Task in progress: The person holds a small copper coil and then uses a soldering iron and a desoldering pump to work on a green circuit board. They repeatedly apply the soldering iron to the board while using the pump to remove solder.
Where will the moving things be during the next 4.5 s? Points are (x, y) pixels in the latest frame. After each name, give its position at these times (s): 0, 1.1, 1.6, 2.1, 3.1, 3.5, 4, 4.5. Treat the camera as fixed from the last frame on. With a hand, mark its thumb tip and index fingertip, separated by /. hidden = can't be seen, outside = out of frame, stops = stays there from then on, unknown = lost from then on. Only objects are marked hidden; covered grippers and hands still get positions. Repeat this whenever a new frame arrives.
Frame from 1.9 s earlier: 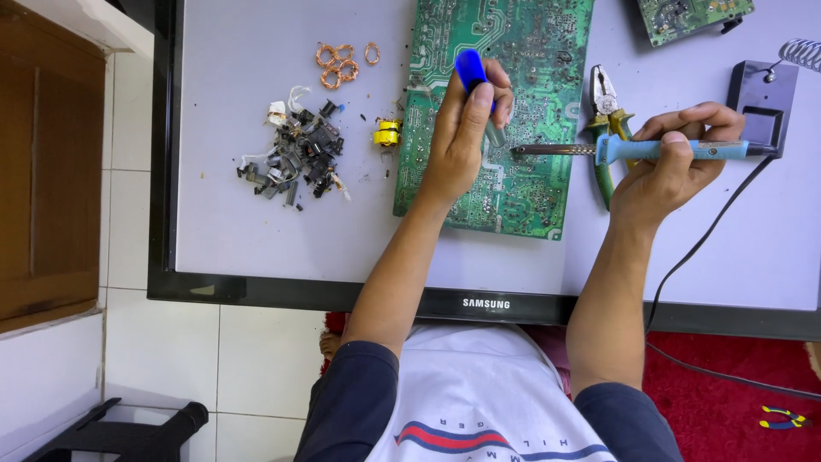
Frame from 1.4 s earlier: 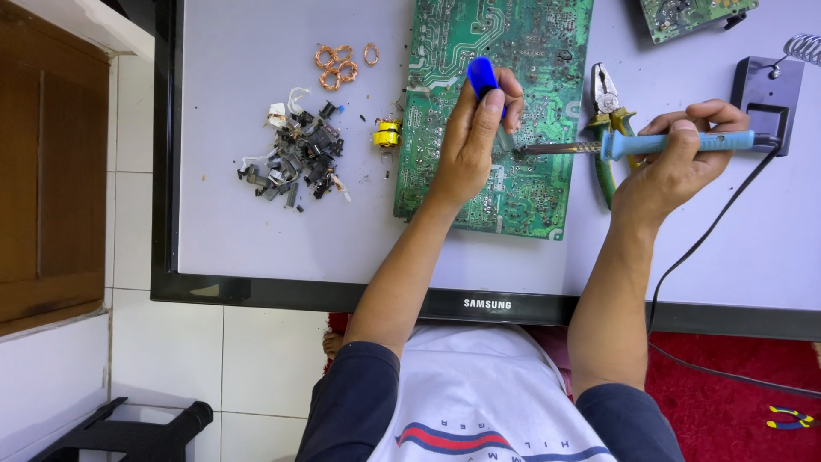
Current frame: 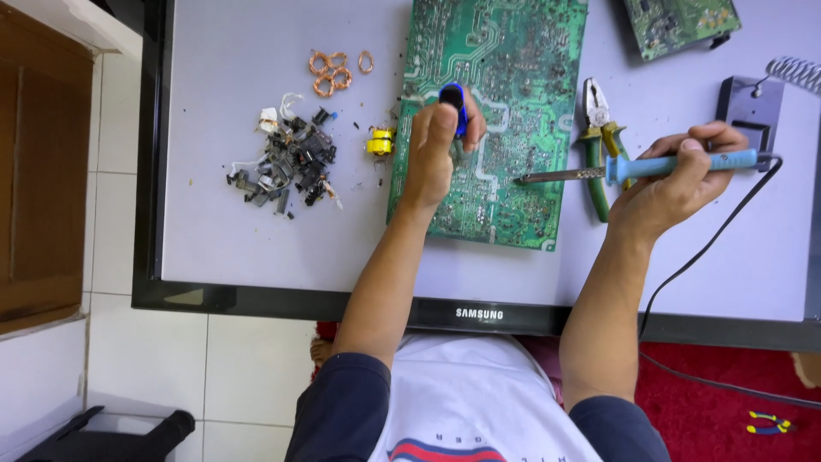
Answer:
light blue soldering iron: (641, 168) (637, 164) (636, 164) (647, 168) (657, 170) (632, 167) (624, 161) (622, 159)
blue desoldering pump: (454, 118) (461, 102) (500, 121) (515, 128) (463, 122) (466, 119) (443, 116) (464, 126)
left hand: (451, 113)/(477, 140) (468, 99)/(495, 103) (506, 118)/(530, 128) (524, 130)/(545, 138) (468, 109)/(485, 146) (477, 122)/(498, 126) (447, 113)/(470, 116) (471, 123)/(491, 130)
right hand: (693, 141)/(697, 145) (690, 129)/(699, 136) (690, 129)/(697, 136) (704, 134)/(709, 141) (718, 137)/(718, 145) (688, 133)/(692, 136) (681, 121)/(683, 130) (683, 118)/(683, 128)

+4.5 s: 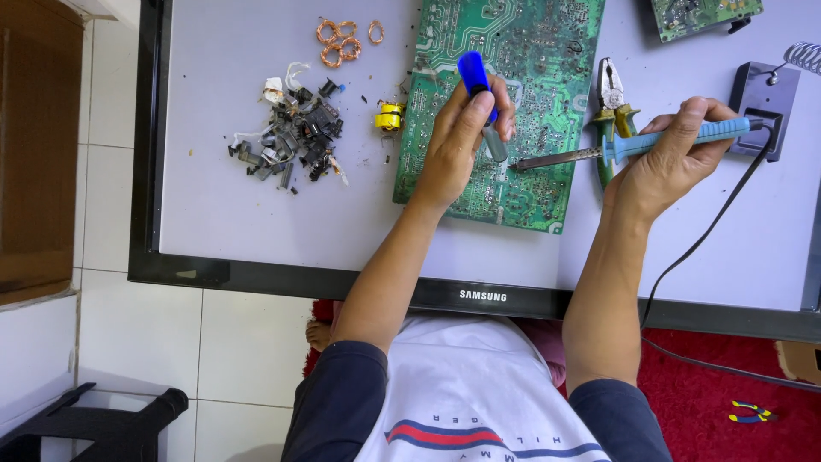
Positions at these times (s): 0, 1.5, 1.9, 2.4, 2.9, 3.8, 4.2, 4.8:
light blue soldering iron: (634, 145) (646, 152) (652, 151) (634, 146) (632, 145) (634, 149) (640, 149) (647, 149)
blue desoldering pump: (481, 103) (491, 113) (512, 115) (465, 103) (478, 113) (474, 102) (479, 111) (510, 116)
left hand: (488, 100)/(508, 108) (499, 109)/(519, 117) (531, 137)/(537, 122) (471, 117)/(489, 126) (486, 114)/(494, 139) (484, 103)/(509, 94) (488, 109)/(514, 105) (523, 130)/(543, 119)
right hand: (700, 104)/(698, 115) (723, 116)/(714, 125) (731, 120)/(727, 122) (707, 111)/(698, 113) (692, 106)/(700, 108) (681, 114)/(695, 103) (695, 109)/(702, 105) (712, 109)/(712, 106)

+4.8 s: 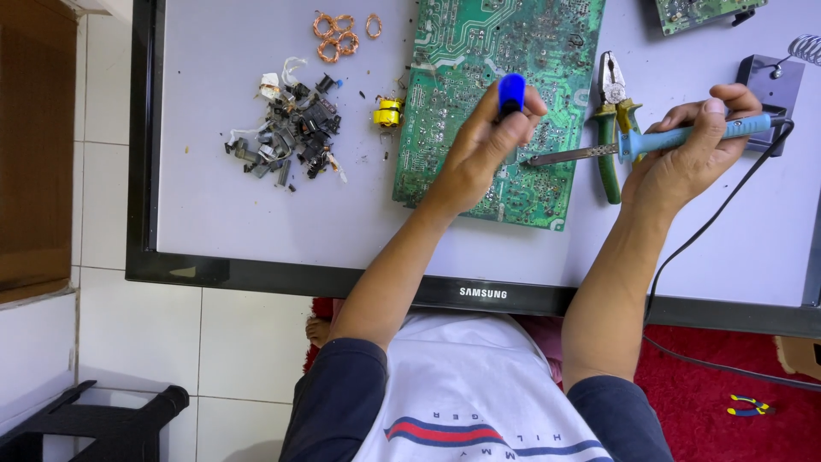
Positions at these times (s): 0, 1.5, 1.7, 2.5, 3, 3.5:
light blue soldering iron: (649, 142) (615, 137) (616, 138) (614, 146) (613, 150) (625, 140)
blue desoldering pump: (511, 109) (480, 91) (469, 82) (459, 95) (473, 101) (480, 104)
left hand: (524, 123)/(544, 112) (486, 94)/(515, 80) (477, 91)/(504, 87) (466, 92)/(490, 101) (480, 97)/(504, 106) (489, 101)/(512, 110)
right hand: (716, 101)/(716, 98) (678, 95)/(669, 91) (662, 102)/(671, 90) (655, 129)/(671, 96) (646, 140)/(663, 107) (685, 96)/(678, 116)

